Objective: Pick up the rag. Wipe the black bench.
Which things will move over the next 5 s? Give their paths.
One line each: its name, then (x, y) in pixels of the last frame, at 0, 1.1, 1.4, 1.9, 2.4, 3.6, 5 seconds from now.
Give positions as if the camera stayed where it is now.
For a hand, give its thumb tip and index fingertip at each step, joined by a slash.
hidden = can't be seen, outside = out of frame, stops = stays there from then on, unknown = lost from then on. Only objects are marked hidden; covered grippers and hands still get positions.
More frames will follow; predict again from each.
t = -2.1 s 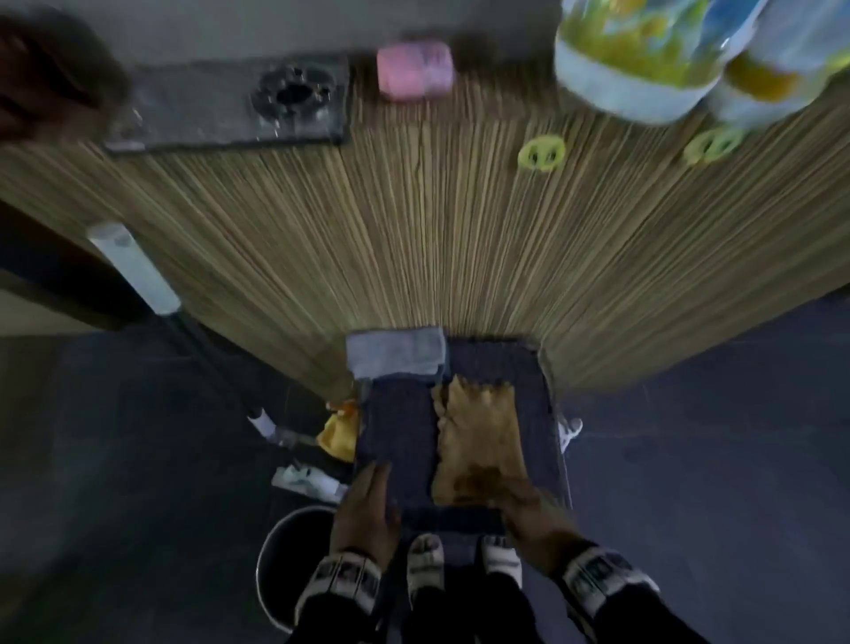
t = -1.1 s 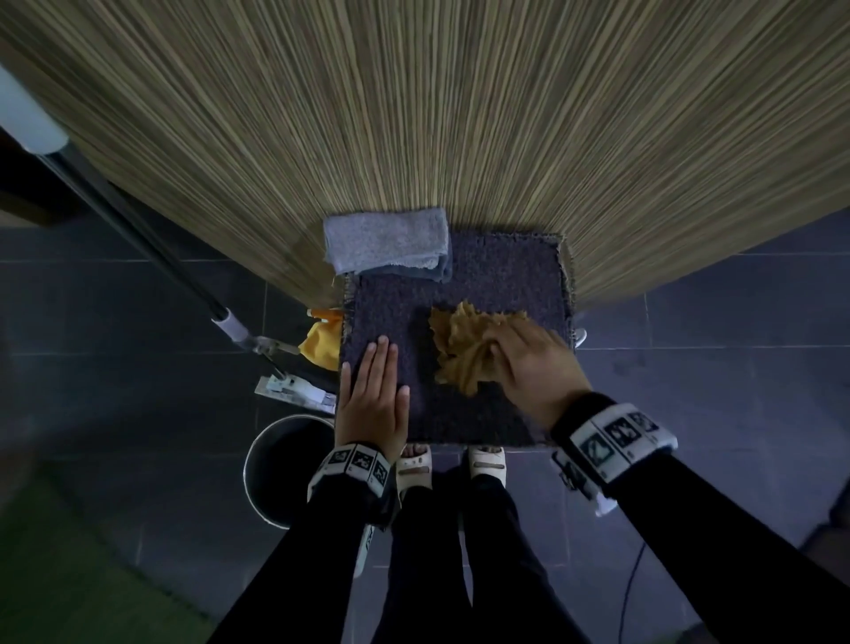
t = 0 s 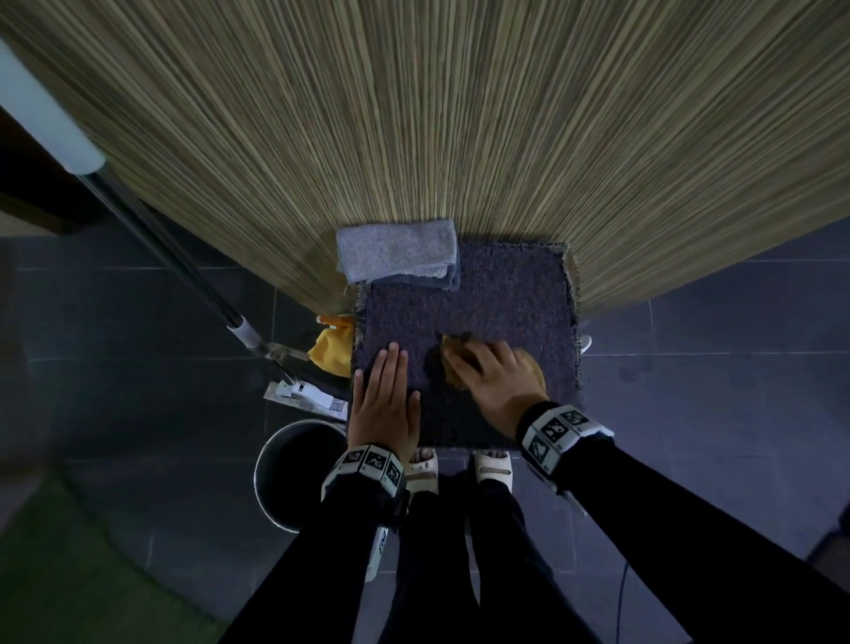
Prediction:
tan chamois rag: (475, 361) (543, 401) (516, 359) (354, 517) outside outside outside
left hand: (414, 389)/(399, 354) (428, 426)/(431, 384) (407, 415)/(397, 368) outside/(278, 611) outside outside outside
right hand: (471, 387)/(448, 348) (517, 434)/(511, 381) (493, 401)/(476, 346) (365, 584)/(304, 560) outside outside outside

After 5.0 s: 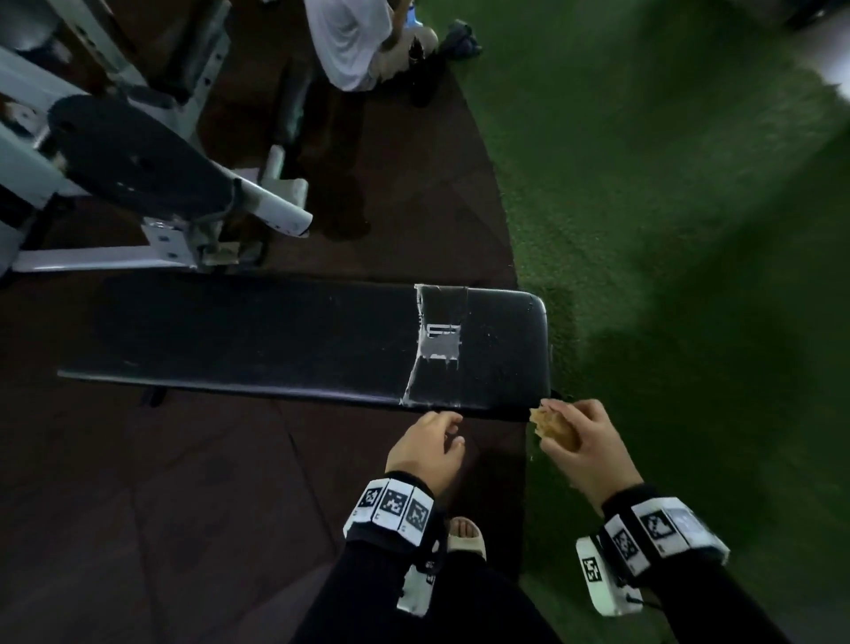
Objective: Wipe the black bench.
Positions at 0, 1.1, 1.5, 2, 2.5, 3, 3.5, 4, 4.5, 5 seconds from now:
tan chamois rag: (555, 426) (518, 365) (463, 363) (515, 364) (481, 389) (456, 373) (451, 404) (480, 405) (522, 398) (547, 374)
left hand: (460, 434)/(462, 412) (428, 381)/(430, 361) (428, 382)/(430, 362) (428, 382)/(430, 362) (426, 381)/(430, 361) (425, 381)/(430, 361) (425, 378)/(429, 360) (427, 379)/(429, 360) (428, 384)/(432, 361) (424, 381)/(419, 350)
right hand: (539, 441)/(541, 404) (518, 381)/(533, 360) (464, 377)/(466, 355) (517, 377)/(523, 356) (486, 406)/(485, 384) (462, 387)/(458, 367) (461, 417)/(450, 402) (487, 417)/(480, 400) (523, 416)/(531, 394) (541, 381)/(551, 362)

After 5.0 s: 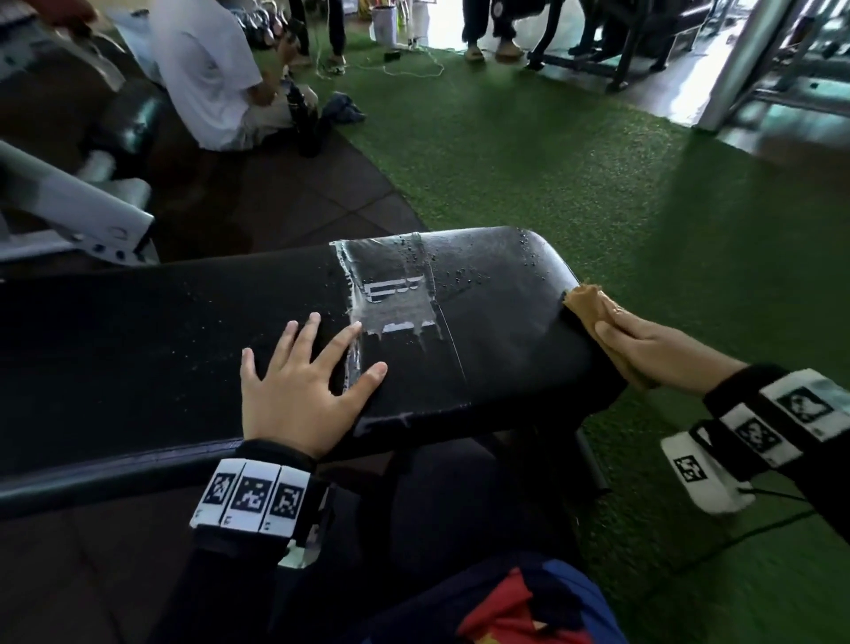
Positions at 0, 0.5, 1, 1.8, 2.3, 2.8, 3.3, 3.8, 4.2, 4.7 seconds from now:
tan chamois rag: (594, 316) (549, 248) (530, 236) (486, 233) (486, 278) (451, 238) (453, 231) (364, 241) (352, 243) (353, 285)
left hand: (379, 367)/(355, 320) (380, 363)/(352, 316) (380, 359)/(353, 317) (380, 360)/(353, 319) (378, 362)/(354, 325) (351, 361)/(333, 320) (280, 359)/(255, 323) (276, 359)/(251, 323) (280, 360)/(255, 332) (277, 359)/(254, 332)
right hand: (592, 327)/(589, 299) (540, 237)/(545, 243) (520, 227)/(526, 230) (503, 240)/(485, 217) (517, 296)/(476, 275) (466, 248)/(443, 225) (442, 228)/(438, 239) (347, 238)/(344, 248) (330, 240)/(325, 242) (385, 294)/(337, 281)

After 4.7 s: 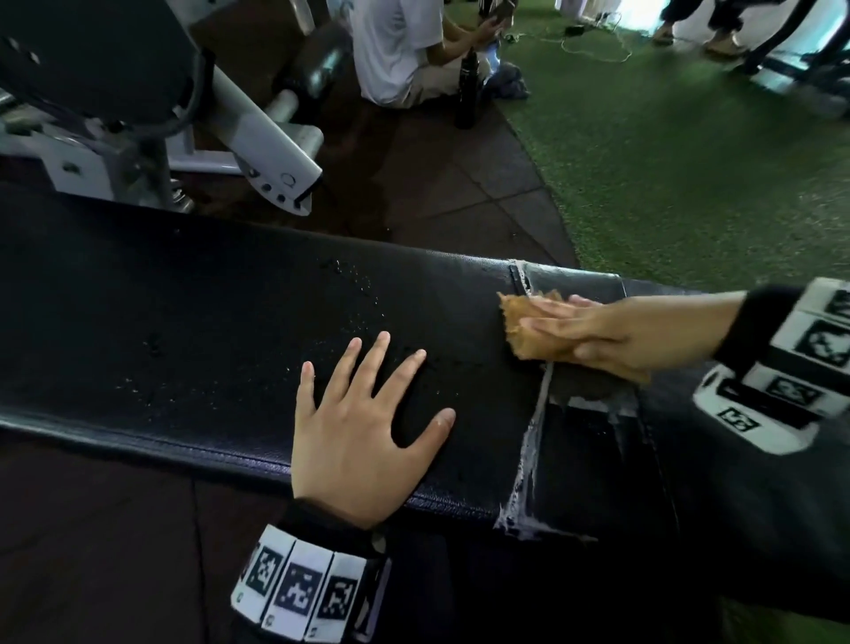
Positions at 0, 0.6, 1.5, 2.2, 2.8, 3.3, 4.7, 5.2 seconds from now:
tan chamois rag: (538, 329) (469, 314) (514, 327) (533, 371) (526, 467) (427, 422) (480, 485) (485, 533)
left hand: (449, 406)/(419, 354) (450, 410)/(421, 355) (450, 411)/(419, 350) (355, 414)/(359, 363) (332, 409)/(350, 362) (337, 408)/(352, 362) (493, 480)/(422, 419) (584, 539)/(393, 500)
right hand: (574, 352)/(522, 320) (498, 338)/(448, 304) (530, 348)/(507, 291) (524, 411)/(531, 364) (577, 547)/(555, 473) (451, 468)/(434, 410) (583, 446)/(577, 407) (564, 441)/(572, 409)

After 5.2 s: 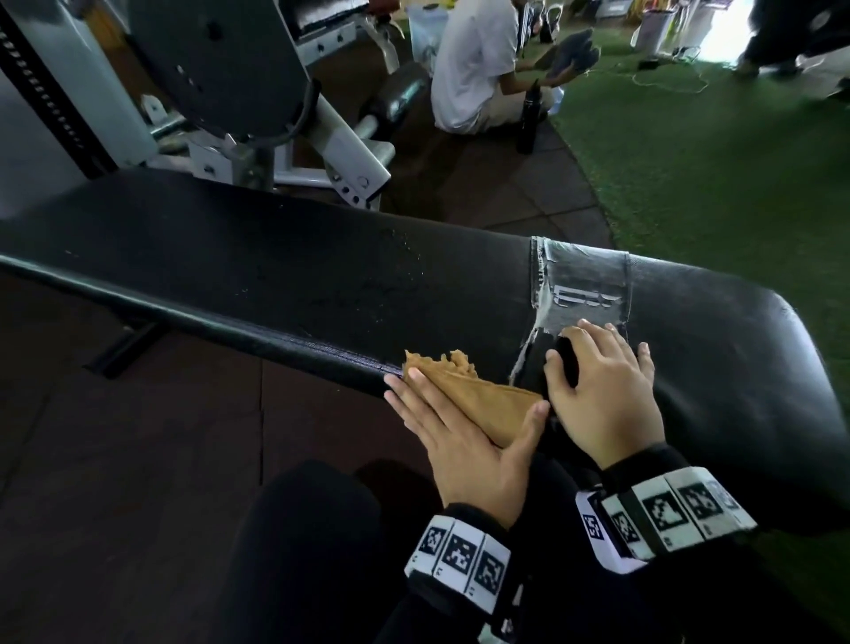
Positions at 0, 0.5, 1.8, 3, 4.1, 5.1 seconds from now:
tan chamois rag: (474, 397) (362, 362) (298, 312) (427, 328) (374, 264) (435, 237)
left hand: (547, 405)/(411, 371) (394, 342)/(304, 356) (302, 296)/(286, 274) (447, 301)/(427, 265) (293, 288)/(299, 258) (294, 288)/(297, 259)
right hand: (552, 358)/(564, 340) (555, 360)/(565, 340) (556, 360)/(567, 339) (551, 356)/(562, 334) (395, 268)/(369, 241) (435, 241)/(439, 212)

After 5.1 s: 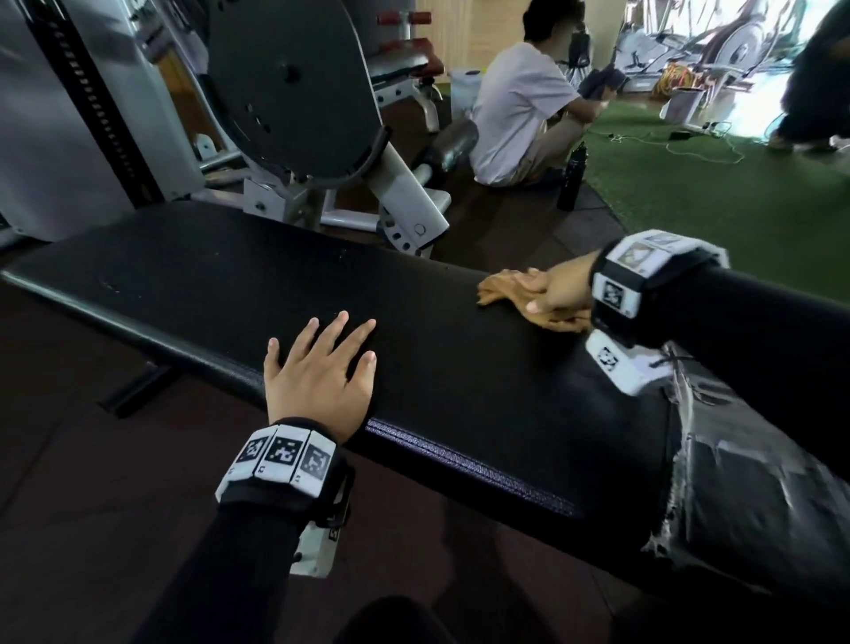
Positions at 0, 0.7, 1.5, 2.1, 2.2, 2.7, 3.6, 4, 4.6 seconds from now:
tan chamois rag: (523, 300) (560, 300) (544, 293) (425, 267) (404, 263) (441, 265) (413, 265) (359, 268) (361, 252)
left hand: (366, 351)/(369, 315) (342, 337)/(317, 306) (344, 331)/(303, 298) (345, 329)/(302, 304) (344, 313)/(301, 303) (341, 323)/(300, 301) stops
right hand: (528, 306)/(527, 272) (556, 297)/(575, 303) (561, 289)/(570, 307) (433, 259)/(429, 272) (411, 256)/(407, 266) (448, 264)/(436, 254) (434, 276)/(411, 257) (375, 302)/(335, 276) (376, 267)/(353, 250)

